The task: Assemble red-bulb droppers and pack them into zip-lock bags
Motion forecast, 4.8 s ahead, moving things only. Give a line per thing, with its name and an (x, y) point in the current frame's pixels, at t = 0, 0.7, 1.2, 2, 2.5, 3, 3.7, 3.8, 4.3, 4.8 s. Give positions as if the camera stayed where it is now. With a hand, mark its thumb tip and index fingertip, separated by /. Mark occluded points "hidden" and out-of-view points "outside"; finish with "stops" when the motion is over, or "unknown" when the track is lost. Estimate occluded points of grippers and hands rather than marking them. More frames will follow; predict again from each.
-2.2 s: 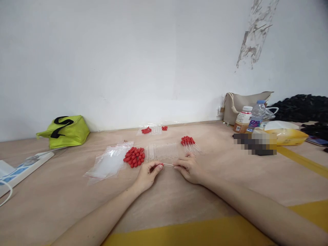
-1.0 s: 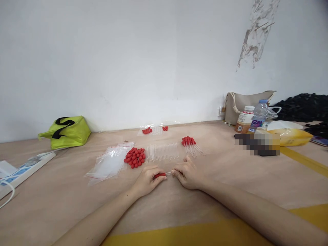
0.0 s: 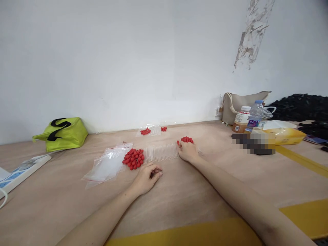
red rubber bulb: hidden hidden (131, 154) (159, 170) (158, 165) (159, 166) (161, 172) (161, 172) (161, 171) (180, 140)
clear glass dropper tube: hidden hidden (180, 152) (179, 157) (169, 163) (169, 166) (170, 171) (171, 170) (169, 170) (184, 146)
left hand: (161, 173)/(163, 172) (159, 168)/(160, 167) (137, 152)/(132, 156) (155, 172)/(156, 169) (160, 166)/(162, 166) (161, 167)/(164, 166) (166, 173)/(166, 176) (166, 173)/(165, 177) (164, 172)/(166, 172) (159, 171)/(161, 168)
right hand: (179, 145)/(180, 149) (178, 149)/(178, 150) (183, 155)/(186, 157) (182, 158)/(179, 157) (175, 166)/(173, 166) (174, 168)/(172, 168) (175, 169)/(174, 173) (174, 170)/(175, 174) (172, 171)/(173, 174) (183, 143)/(183, 142)

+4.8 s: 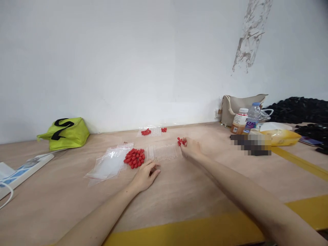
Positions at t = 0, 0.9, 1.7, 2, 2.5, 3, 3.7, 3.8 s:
red rubber bulb: hidden hidden (125, 145) (128, 146) (147, 157) (159, 164) (161, 165) (161, 165)
clear glass dropper tube: hidden hidden (174, 156) (176, 155) (175, 157) (170, 162) (170, 165) (169, 165)
left hand: (160, 170)/(161, 167) (159, 170)/(162, 170) (131, 147)/(129, 149) (134, 149)/(132, 151) (149, 153)/(149, 151) (160, 165)/(161, 163) (162, 166)/(164, 166) (163, 167)/(165, 167)
right hand: (183, 144)/(182, 143) (178, 148)/(179, 149) (182, 159)/(181, 160) (182, 159)/(178, 156) (181, 160)/(178, 161) (178, 165)/(176, 167) (176, 168)/(174, 169) (176, 168)/(174, 169)

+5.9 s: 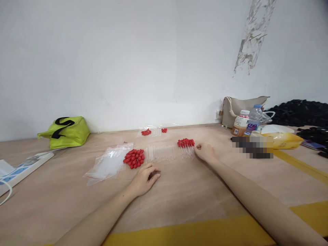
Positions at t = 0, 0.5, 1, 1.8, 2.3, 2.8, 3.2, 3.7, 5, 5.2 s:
red rubber bulb: hidden hidden hidden hidden hidden hidden (135, 150) (141, 147) (161, 169) (161, 174)
clear glass dropper tube: hidden hidden hidden hidden hidden hidden (180, 151) (180, 154) (169, 169) (169, 172)
left hand: (159, 174)/(161, 173) (159, 174)/(162, 173) (159, 175)/(161, 173) (159, 174)/(162, 173) (159, 174)/(162, 173) (154, 166)/(154, 166) (141, 151)/(138, 150) (142, 150)/(142, 152) (163, 171)/(165, 173) (164, 174)/(166, 177)
right hand: (196, 148)/(196, 151) (195, 147)/(196, 149) (199, 147)/(202, 146) (196, 148)/(197, 145) (192, 144)/(191, 145) unknown

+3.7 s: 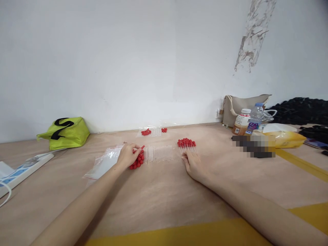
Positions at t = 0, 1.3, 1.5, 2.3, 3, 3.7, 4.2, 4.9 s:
red rubber bulb: (141, 148) (161, 170) (161, 174) (159, 171) (176, 144) hidden hidden hidden
clear glass dropper tube: (180, 154) (169, 170) (169, 172) (168, 172) (177, 150) hidden hidden hidden
red rubber bulb: hidden hidden hidden hidden hidden hidden (125, 147) (159, 165)
left hand: (141, 150)/(141, 152) (163, 171)/(165, 173) (164, 175)/(166, 177) (162, 173)/(163, 169) (159, 175)/(162, 173) (156, 170)/(157, 170) (132, 149)/(127, 152) (157, 167)/(157, 165)
right hand: (184, 158)/(182, 157) (175, 170)/(174, 173) (175, 171)/(173, 173) (174, 172)/(175, 175) (176, 148)/(177, 150) (174, 150)/(175, 150) (179, 162)/(179, 162) (178, 165)/(175, 165)

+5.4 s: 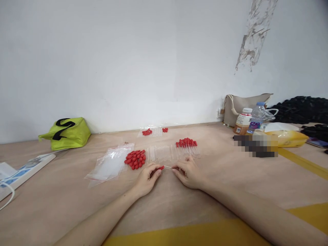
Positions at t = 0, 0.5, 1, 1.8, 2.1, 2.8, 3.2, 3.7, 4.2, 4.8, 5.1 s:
red rubber bulb: (161, 167) (160, 174) (162, 178) (181, 142) (179, 141) hidden hidden hidden hidden hidden hidden
clear glass dropper tube: (169, 167) (169, 174) (170, 177) (184, 148) (181, 148) hidden hidden hidden hidden hidden hidden
red rubber bulb: hidden hidden hidden hidden hidden hidden hidden (133, 148) (141, 145) (159, 170) (159, 170)
clear glass dropper tube: hidden hidden hidden hidden hidden hidden (178, 153) (178, 159) (177, 157) (169, 168) (169, 170)
left hand: (161, 170)/(165, 170) (163, 174)/(166, 177) (166, 180)/(167, 182) (158, 176)/(159, 174) (158, 177)/(160, 174) (158, 177)/(160, 174) (141, 155)/(140, 157) (136, 152)/(137, 152) (142, 149)/(144, 145) (161, 172)/(158, 171) (162, 173)/(164, 171)
right hand: (175, 169)/(173, 171) (174, 174)/(172, 176) (174, 176)/(176, 180) (185, 149)/(184, 145) (178, 144)/(181, 145) (176, 150)/(177, 151) (180, 154)/(180, 154) (183, 164)/(181, 163) (184, 162)/(178, 159) (176, 170)/(174, 172) (175, 173)/(173, 175)

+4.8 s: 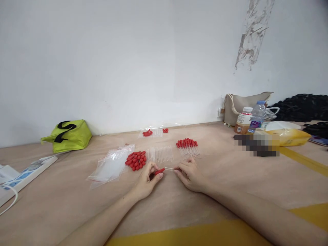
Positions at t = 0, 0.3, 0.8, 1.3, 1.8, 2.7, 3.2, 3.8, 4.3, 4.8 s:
red rubber bulb: (160, 171) (160, 171) (162, 178) (161, 182) (166, 170) (175, 145) hidden hidden hidden hidden
clear glass dropper tube: (170, 169) (170, 171) (171, 177) (170, 180) (175, 171) (176, 151) hidden hidden hidden hidden
red rubber bulb: hidden hidden hidden hidden hidden hidden hidden (133, 149) (158, 164) (161, 168)
clear glass dropper tube: hidden hidden hidden hidden hidden hidden hidden (175, 159) (173, 164) (170, 168)
left hand: (162, 173)/(159, 171) (163, 173)/(165, 172) (165, 178)/(167, 181) (167, 182)/(166, 187) (161, 176)/(164, 167) (161, 178)/(165, 176) (155, 168)/(156, 167) (138, 152)/(137, 152) (156, 165)/(160, 162) (162, 170)/(165, 172)
right hand: (177, 171)/(175, 172) (176, 174)/(175, 176) (177, 176)/(174, 179) (175, 177)/(175, 182) (179, 170)/(179, 173) (175, 149)/(176, 151) (176, 150)/(177, 150) (181, 163)/(177, 161) (180, 166)/(179, 168) (177, 169)/(176, 170)

